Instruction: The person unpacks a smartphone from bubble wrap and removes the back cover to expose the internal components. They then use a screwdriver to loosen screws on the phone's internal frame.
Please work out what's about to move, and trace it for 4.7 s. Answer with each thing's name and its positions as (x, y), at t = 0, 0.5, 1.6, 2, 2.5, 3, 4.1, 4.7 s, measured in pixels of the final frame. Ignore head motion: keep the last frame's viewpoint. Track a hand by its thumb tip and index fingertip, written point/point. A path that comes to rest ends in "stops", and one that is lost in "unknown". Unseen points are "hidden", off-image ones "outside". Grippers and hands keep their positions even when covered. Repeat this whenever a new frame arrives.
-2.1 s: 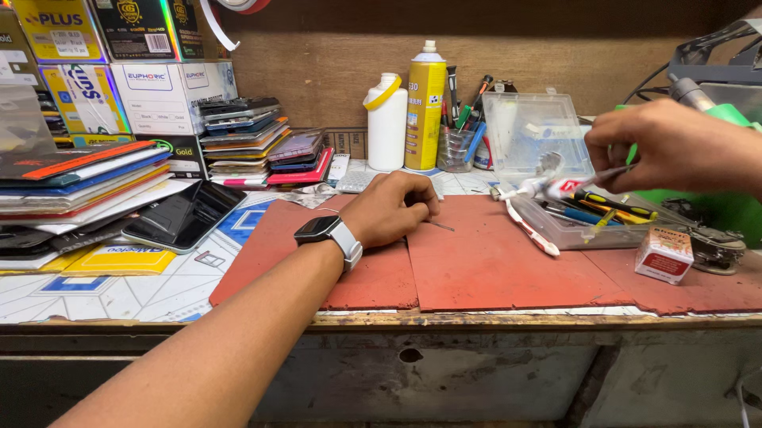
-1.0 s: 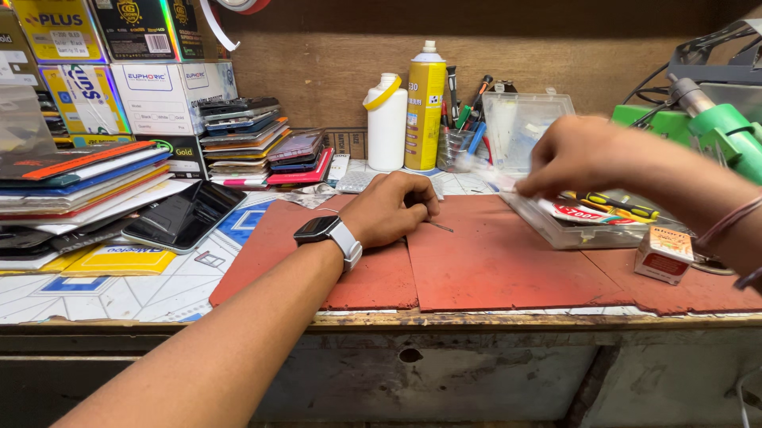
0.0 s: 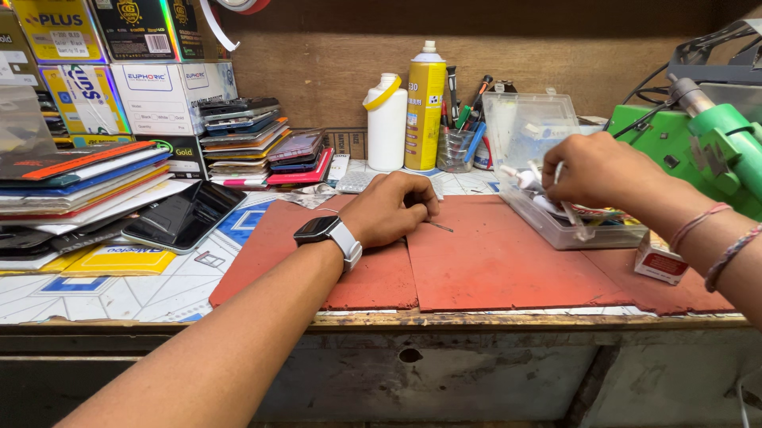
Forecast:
white toothbrush: (557, 190) (538, 176) (561, 214) stops
right hand: (548, 193)/(547, 185) (534, 192)/(512, 163) (537, 184)/(529, 179) (542, 204)/(515, 187) (529, 167)/(484, 163) (500, 172)/(505, 152) (510, 162)/(494, 166) (444, 202)/(439, 190)

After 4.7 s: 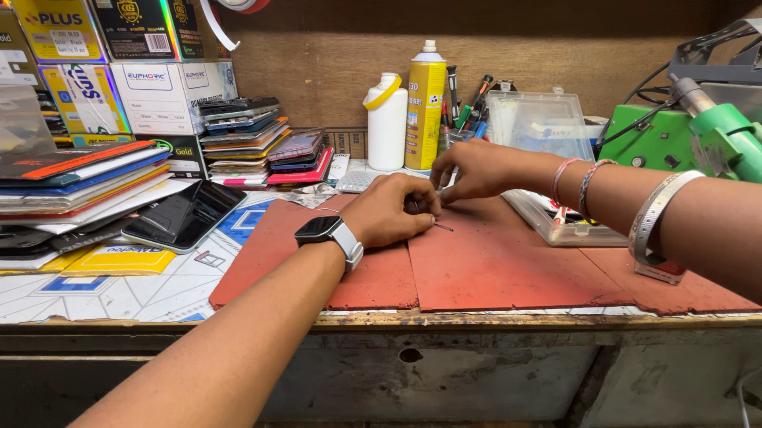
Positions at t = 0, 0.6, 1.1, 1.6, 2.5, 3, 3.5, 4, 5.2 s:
bubble wrap sleeve: (362, 181) (419, 185) (407, 170) (429, 148) (442, 153) (436, 166) (475, 156) (475, 153) (459, 161)
dark smartphone body: hidden (419, 186) (407, 171) (425, 151) (438, 155) (434, 167) (434, 168) (425, 167) (441, 246)
dark gray phone back cover: hidden hidden hidden hidden hidden hidden (434, 166) (422, 166) (444, 241)
left hand: (428, 221)/(430, 214) (406, 187)/(410, 182) (367, 158)/(357, 140) (371, 141)/(384, 142) (385, 166)/(398, 169) (384, 168)/(398, 169) (397, 164)/(402, 168) (388, 161)/(398, 166) (406, 223)/(418, 216)
right hand: (445, 202)/(440, 190) (424, 203)/(442, 182) (438, 167)/(440, 147) (483, 141)/(470, 135) (524, 128)/(486, 124) (494, 137)/(474, 137) (536, 129)/(524, 122) (506, 136)/(493, 139) (490, 141)/(485, 136)

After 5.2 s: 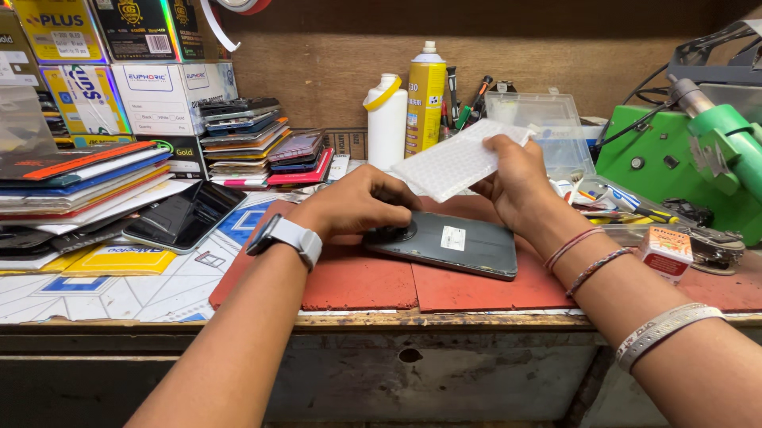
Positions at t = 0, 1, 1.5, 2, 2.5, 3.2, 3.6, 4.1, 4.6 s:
bubble wrap sleeve: (458, 160) (425, 150) (388, 146) (355, 149) (367, 159) (319, 136) (304, 129) (300, 139) (300, 139)
left hand: (405, 222)/(417, 215) (397, 162)/(394, 163) (376, 154)/(364, 148) (366, 168)/(360, 165) (357, 165)/(324, 147) (348, 161)/(332, 146) (321, 139)/(281, 114) (361, 190)/(365, 186) (365, 194)/(359, 187)
right hand: (489, 140)/(484, 135) (450, 143)/(450, 144) (467, 143)/(464, 149) (464, 146)/(458, 151) (462, 149)/(454, 153) (463, 152)/(453, 155) (461, 151)/(452, 155) (414, 210)/(409, 202) (406, 243)/(408, 222)

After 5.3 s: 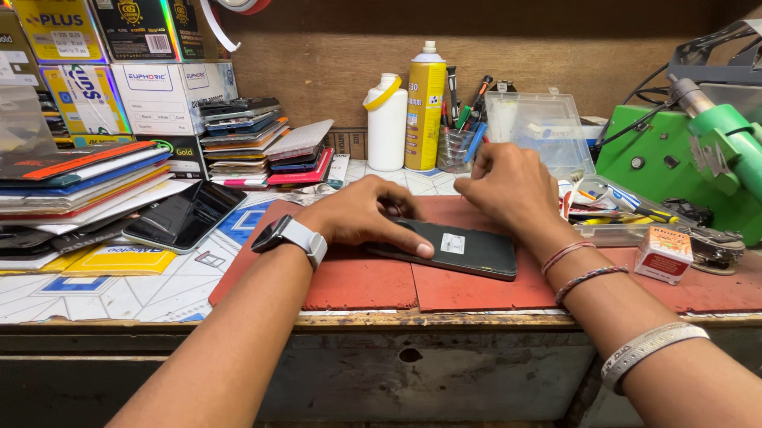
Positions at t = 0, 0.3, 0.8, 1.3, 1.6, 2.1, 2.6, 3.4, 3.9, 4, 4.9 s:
dark smartphone body: (443, 248) (443, 249) (386, 222) (367, 207) (365, 214) (406, 234) (405, 235) (399, 237) stops
dark gray phone back cover: (444, 244) (444, 244) (387, 219) (371, 202) (368, 208) (407, 229) (407, 231) (404, 218) (412, 180) (412, 180) (391, 232)
left hand: (420, 248)/(411, 225) (416, 266)/(415, 233) (374, 237)/(363, 211) (379, 217)/(345, 211) (380, 224)/(342, 210) (407, 252)/(395, 221) (407, 252)/(406, 225) (405, 220)/(396, 216) (380, 175)/(377, 174) (381, 175)/(379, 172) (371, 201)/(377, 200)
right hand: (465, 182)/(482, 180) (477, 203)/(477, 190) (490, 200)/(480, 194) (447, 223)/(454, 217) (439, 227)/(450, 225) (473, 191)/(479, 187) (438, 223)/(434, 220) (428, 218)/(416, 213) (449, 168)/(446, 166) (451, 167)/(447, 163) (421, 258)/(423, 234)

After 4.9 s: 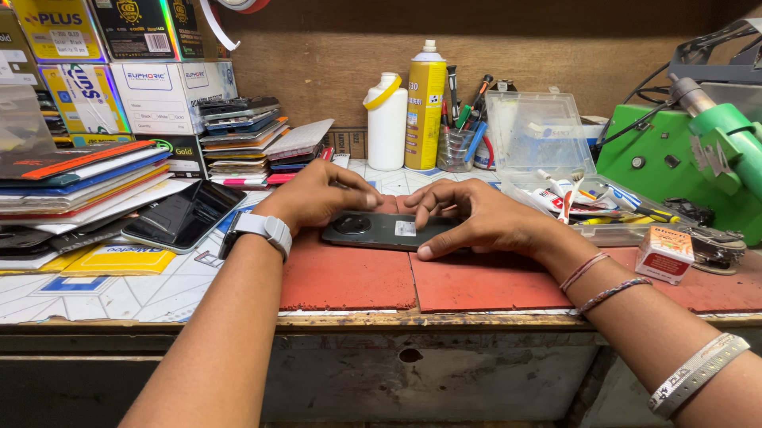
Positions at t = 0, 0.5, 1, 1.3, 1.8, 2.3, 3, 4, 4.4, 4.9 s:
dark gray phone back cover: (393, 231) (402, 218) (421, 164) (407, 171) (406, 174) (405, 170) (401, 142) (435, 168) (413, 167) (427, 161)
left hand: (372, 200)/(379, 198) (343, 175)/(348, 183) (371, 149)/(375, 146) (356, 136)/(362, 138) (358, 133)/(365, 135) (363, 127)/(367, 130) (357, 121)/(369, 133) (361, 151)/(367, 153) (362, 147)/(366, 156) (395, 178)/(388, 155)
right hand: (423, 256)/(425, 232) (429, 216)/(422, 210) (459, 154)/(450, 164) (443, 173)/(440, 173) (442, 178)/(440, 178) (441, 178)/(438, 177) (470, 146)/(462, 155) (456, 168)/(460, 174) (464, 149)/(461, 163) (496, 111)/(457, 136)

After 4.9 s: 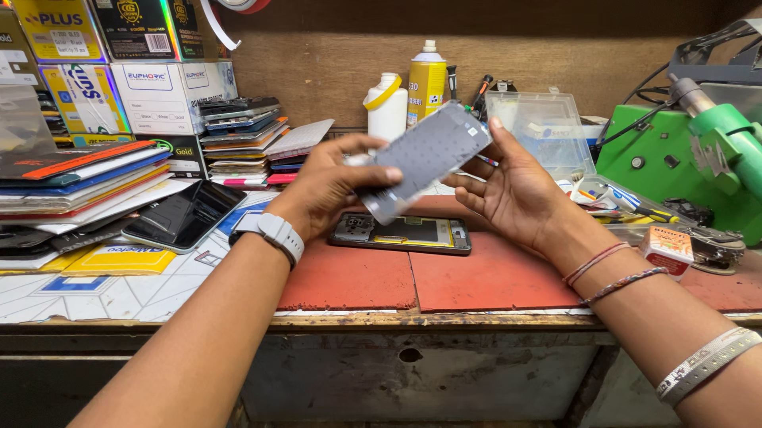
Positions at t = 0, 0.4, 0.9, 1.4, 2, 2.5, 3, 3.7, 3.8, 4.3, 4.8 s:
dark gray phone back cover: (425, 160) (404, 128) (424, 127) (410, 144) (406, 177) (429, 162) (430, 171) (411, 145) (415, 153) (427, 147) (434, 149)
left hand: (393, 177)/(387, 155) (410, 161)/(407, 157) (383, 155)/(382, 154) (376, 148)/(377, 149) (355, 130)/(377, 147) (391, 154)/(391, 148) (397, 171)/(393, 164) (365, 154)/(375, 146) (373, 161)/(385, 152) (417, 176)/(401, 141) (424, 174)/(404, 149)
right hand: (493, 110)/(455, 135) (424, 177)/(418, 178) (479, 129)/(463, 145) (466, 143)/(463, 151) (445, 178)/(453, 177) (447, 164)/(443, 162) (443, 175)/(445, 168) (481, 145)/(438, 149) (487, 129)/(437, 144) (457, 154)/(454, 150) (450, 163)/(443, 155)

